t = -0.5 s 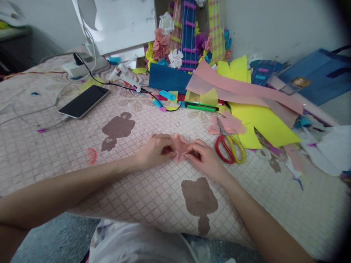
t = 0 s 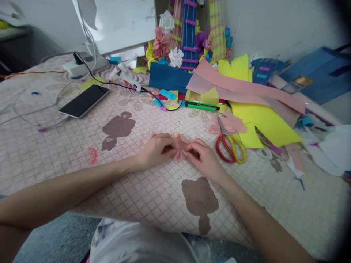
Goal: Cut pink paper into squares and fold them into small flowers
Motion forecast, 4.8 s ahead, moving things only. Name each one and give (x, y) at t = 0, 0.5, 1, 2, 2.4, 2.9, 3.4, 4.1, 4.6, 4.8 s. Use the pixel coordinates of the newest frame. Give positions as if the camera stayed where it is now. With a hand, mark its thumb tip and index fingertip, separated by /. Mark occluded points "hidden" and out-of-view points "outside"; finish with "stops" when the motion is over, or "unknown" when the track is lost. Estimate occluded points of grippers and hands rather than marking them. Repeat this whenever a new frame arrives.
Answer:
left hand: (176, 151)/(174, 154) (176, 153)/(173, 153) (176, 153)/(174, 154) (175, 154)/(174, 156) (177, 153)/(178, 156) (174, 153)/(175, 154) (175, 157)/(175, 156) (178, 159)/(175, 154) (180, 161)/(185, 163) (179, 162)/(189, 158)
right hand: (186, 153)/(186, 155) (183, 154)/(185, 156) (184, 156)/(185, 157) (185, 156)/(185, 157) (184, 156)/(186, 157) (184, 156)/(185, 157) (184, 158)/(184, 157) (177, 160)/(183, 156) (179, 159)/(182, 151) (188, 154)/(190, 149)

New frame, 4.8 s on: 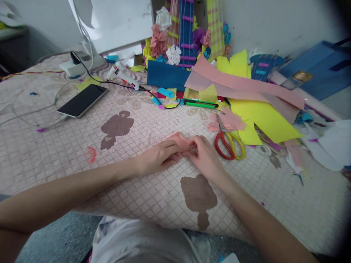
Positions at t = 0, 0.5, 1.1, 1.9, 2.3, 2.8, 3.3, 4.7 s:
left hand: (178, 160)/(188, 156) (173, 154)/(182, 149) (167, 135)/(169, 136) (176, 139)/(174, 139) (178, 137)/(177, 134) (170, 137)/(174, 129) (170, 133)/(174, 126) (169, 146)/(169, 148)
right hand: (186, 152)/(188, 147) (194, 145)/(190, 142) (190, 148)/(184, 145) (191, 144)/(190, 141) (193, 139)/(201, 137) (194, 149)/(187, 144) (190, 148)/(186, 149) (186, 149)/(187, 152)

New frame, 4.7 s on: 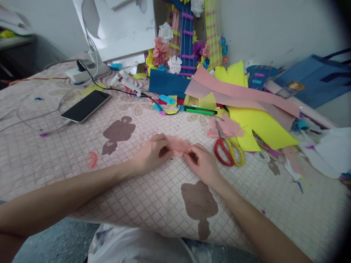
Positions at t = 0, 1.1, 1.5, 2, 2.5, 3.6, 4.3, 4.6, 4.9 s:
small pink paper square: (178, 146) (178, 146) (179, 146) (180, 147) (177, 146) (177, 147) (179, 148) (178, 146) (180, 139)
left hand: (170, 151)/(170, 153) (170, 151)/(168, 153) (169, 150)/(173, 152) (173, 151)/(173, 152) (172, 150)/(172, 152) (169, 139)/(166, 141) (169, 146)/(170, 144) (171, 146)/(172, 142) (177, 141)/(171, 141)
right hand: (187, 155)/(187, 157) (186, 155)/(188, 158) (188, 156)/(184, 154) (185, 154)/(185, 152) (184, 155)/(183, 153) (189, 148)/(192, 147) (191, 149)/(192, 150) (189, 145)/(190, 143) (190, 141)/(191, 136)

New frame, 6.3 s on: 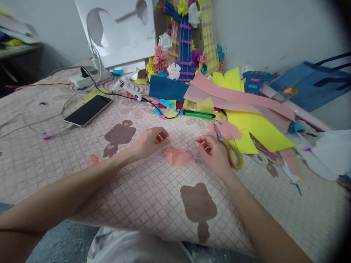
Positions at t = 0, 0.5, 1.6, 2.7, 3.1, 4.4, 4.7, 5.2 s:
left hand: (167, 143)/(167, 142) (166, 157)/(169, 158) (170, 157)/(172, 158) (173, 153)/(168, 156) (173, 154)/(168, 157) (169, 156)/(173, 153) (167, 153)/(173, 150) (174, 152)/(175, 154)
right hand: (198, 145)/(196, 144) (194, 165)/(188, 163) (187, 162)/(186, 163) (186, 159)/(187, 162) (186, 159)/(188, 162) (187, 159)/(185, 158) (187, 160)/(185, 154) (184, 162)/(181, 154)

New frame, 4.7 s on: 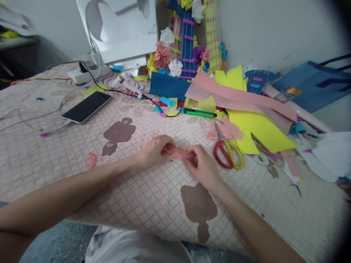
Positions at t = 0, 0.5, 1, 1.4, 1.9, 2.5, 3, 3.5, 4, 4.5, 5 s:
small pink paper square: (180, 154) (179, 155) (179, 154) (180, 151) (179, 149) (176, 147) (179, 148) (181, 149) (183, 150) (183, 148) (190, 149)
left hand: (168, 152)/(174, 149) (175, 151)/(176, 152) (173, 152)/(177, 152) (176, 154)/(175, 153) (172, 146)/(171, 147) (176, 151)/(176, 144) (181, 150)/(178, 152) (180, 150)/(180, 151) (179, 151)/(180, 151) (173, 142)/(175, 143) (189, 150)/(187, 152)
right hand: (188, 159)/(186, 153) (185, 161)/(182, 153) (188, 161)/(183, 159) (190, 154)/(186, 154) (189, 148)/(190, 150) (188, 149)/(188, 151) (183, 153)/(184, 147) (186, 150)/(182, 151) (194, 146)/(189, 145) (193, 149)/(192, 151) (191, 151)/(191, 151)

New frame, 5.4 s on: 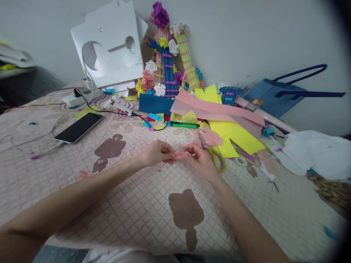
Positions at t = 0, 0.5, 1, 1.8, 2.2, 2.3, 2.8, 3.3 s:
small pink paper square: (180, 155) (191, 141) (201, 138) (203, 142) stops
long pink paper sheet: (218, 113) (218, 113) (218, 113) (218, 113) (218, 113) (218, 113) (218, 111) (206, 90)
left hand: (177, 156)/(175, 157) (184, 142)/(182, 144) (198, 142)/(198, 142) (195, 142)/(195, 144) (187, 139)/(187, 139) (184, 139)/(183, 139) (175, 133)/(175, 134) (176, 124)/(176, 129)
right hand: (185, 153)/(185, 152) (206, 150)/(207, 151) (207, 158)/(212, 151) (208, 158)/(212, 151) (215, 146)/(213, 143) (215, 133)/(213, 129) (209, 113)/(205, 110) (227, 95)/(220, 91)

